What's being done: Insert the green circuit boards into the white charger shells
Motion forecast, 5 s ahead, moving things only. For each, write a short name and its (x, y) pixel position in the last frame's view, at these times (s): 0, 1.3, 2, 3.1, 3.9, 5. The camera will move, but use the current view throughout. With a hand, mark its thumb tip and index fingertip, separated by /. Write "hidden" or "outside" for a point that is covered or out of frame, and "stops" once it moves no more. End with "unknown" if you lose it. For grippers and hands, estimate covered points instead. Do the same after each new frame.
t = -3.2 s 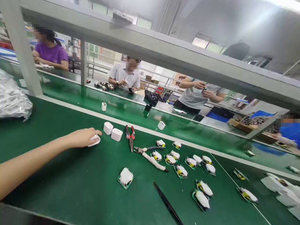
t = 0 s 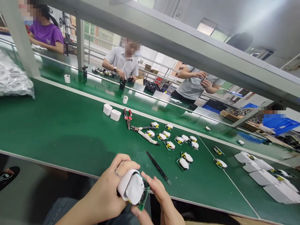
white charger shell: (127, 183) (131, 187) (132, 188) (138, 177) (123, 103) (99, 80)
green circuit board with white pad: (138, 191) (139, 192) (132, 188) (136, 183) (123, 104) hidden
left hand: (125, 189)/(139, 169) (127, 194)/(142, 172) (136, 203)/(142, 175) (137, 209)/(146, 181) (126, 112)/(126, 107) unknown
right hand: (134, 204)/(143, 177) (137, 201)/(143, 178) (133, 217)/(132, 190) (147, 207)/(131, 185) unknown

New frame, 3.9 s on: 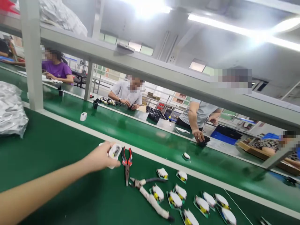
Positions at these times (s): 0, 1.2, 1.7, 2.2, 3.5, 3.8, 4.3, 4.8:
white charger shell: (114, 154) (86, 126) stops
white charger shell: (106, 162) (106, 162) (100, 182) outside outside outside outside outside
green circuit board with white pad: (190, 218) (190, 218) (190, 218) outside outside outside outside outside

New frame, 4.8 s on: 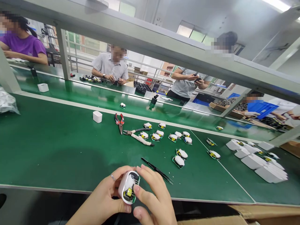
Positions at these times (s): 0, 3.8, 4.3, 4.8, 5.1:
white charger shell: (128, 186) (81, 91) stops
white charger shell: (97, 117) (100, 115) (116, 123) (128, 162) (122, 179)
green circuit board with white pad: (123, 105) hidden (148, 175) (155, 179) (153, 194)
left hand: (134, 210)/(136, 172) (105, 116)/(103, 108) (118, 123)/(116, 120) (133, 171)/(131, 156) (117, 165)/(126, 162)

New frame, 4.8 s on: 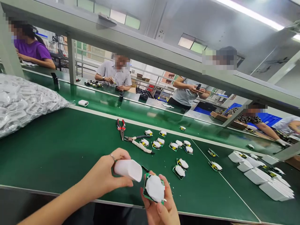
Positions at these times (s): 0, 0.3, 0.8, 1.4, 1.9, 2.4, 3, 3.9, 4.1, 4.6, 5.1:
white charger shell: (128, 169) (121, 187) (125, 197) (129, 199) (123, 191) (122, 176) (122, 176) (125, 190) (125, 191) (128, 193) (130, 195)
green circuit board with white pad: (155, 189) (154, 202) (143, 209) (150, 203) (146, 189) (134, 190) (139, 189) (131, 193) (130, 193) (128, 194) (130, 197)
left hand: (133, 179)/(131, 163) (118, 172)/(126, 169) (122, 176)/(131, 173) (124, 177)/(134, 176) (118, 174)/(129, 174) (119, 168)/(125, 171) (118, 167)/(124, 168) (121, 170)/(129, 169) (119, 172)/(129, 170) (126, 179)/(132, 191) (130, 182)/(135, 198)
right hand: (163, 201)/(162, 176) outside/(162, 185) outside/(152, 190) (161, 211)/(155, 182) (154, 183)/(143, 179) (136, 188)/(136, 175) (138, 203)/(140, 177) (132, 210)/(136, 182) (133, 212)/(133, 194) (126, 211)/(131, 184) (127, 207)/(128, 188)

